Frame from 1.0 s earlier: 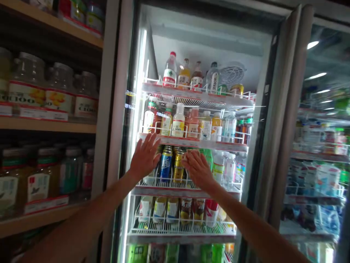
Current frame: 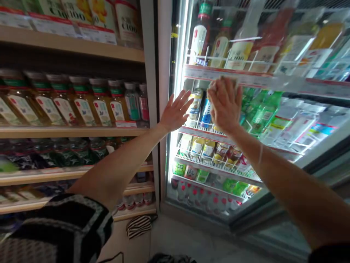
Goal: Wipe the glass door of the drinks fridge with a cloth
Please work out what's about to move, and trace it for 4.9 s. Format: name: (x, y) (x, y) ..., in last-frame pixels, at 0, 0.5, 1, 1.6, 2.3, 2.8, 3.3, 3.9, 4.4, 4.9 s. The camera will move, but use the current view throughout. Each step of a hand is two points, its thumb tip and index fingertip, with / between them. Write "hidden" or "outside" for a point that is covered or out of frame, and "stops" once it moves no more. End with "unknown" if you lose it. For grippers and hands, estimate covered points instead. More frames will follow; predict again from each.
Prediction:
small crumpled cloth: (223, 85) (182, 135) (206, 126) (230, 127) (276, 117) (284, 135) outside (283, 125) outside (333, 94)
left hand: (187, 115)/(193, 100) (170, 134)/(175, 122) (185, 131)/(191, 119) (207, 131)/(214, 115) (221, 130)/(231, 115) (242, 125)/(255, 109) (240, 125)/(255, 109) (240, 125)/(256, 109) (228, 114)/(238, 94) (220, 110)/(226, 90)
right hand: (209, 112)/(205, 98) (189, 141)/(179, 134) (206, 136)/(199, 127) (228, 135)/(225, 124) (261, 133)/(264, 120) (277, 139)/(282, 126) (325, 136)/(347, 120) (284, 132)/(293, 116) (304, 118)/(329, 97) (297, 109)/(325, 86)

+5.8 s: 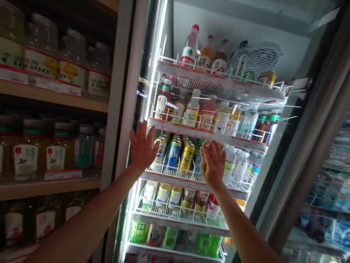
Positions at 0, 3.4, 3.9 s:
small crumpled cloth: (208, 146) (234, 138) (221, 126)
right hand: (209, 156)/(209, 144) (224, 148)/(225, 134) (220, 136)/(220, 121)

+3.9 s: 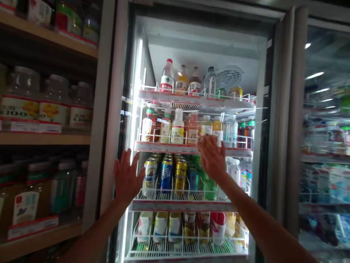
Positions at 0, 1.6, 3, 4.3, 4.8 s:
small crumpled cloth: (204, 141) hidden (162, 142) (192, 192) (211, 209)
left hand: (143, 168)/(138, 153) (140, 134)/(135, 122) (140, 147)/(136, 132) (154, 239)/(159, 215) (165, 247)/(170, 221)
right hand: (205, 150)/(202, 137) (105, 231)/(97, 228) (167, 155)/(156, 142) (190, 218)/(182, 208) (210, 221)/(203, 208)

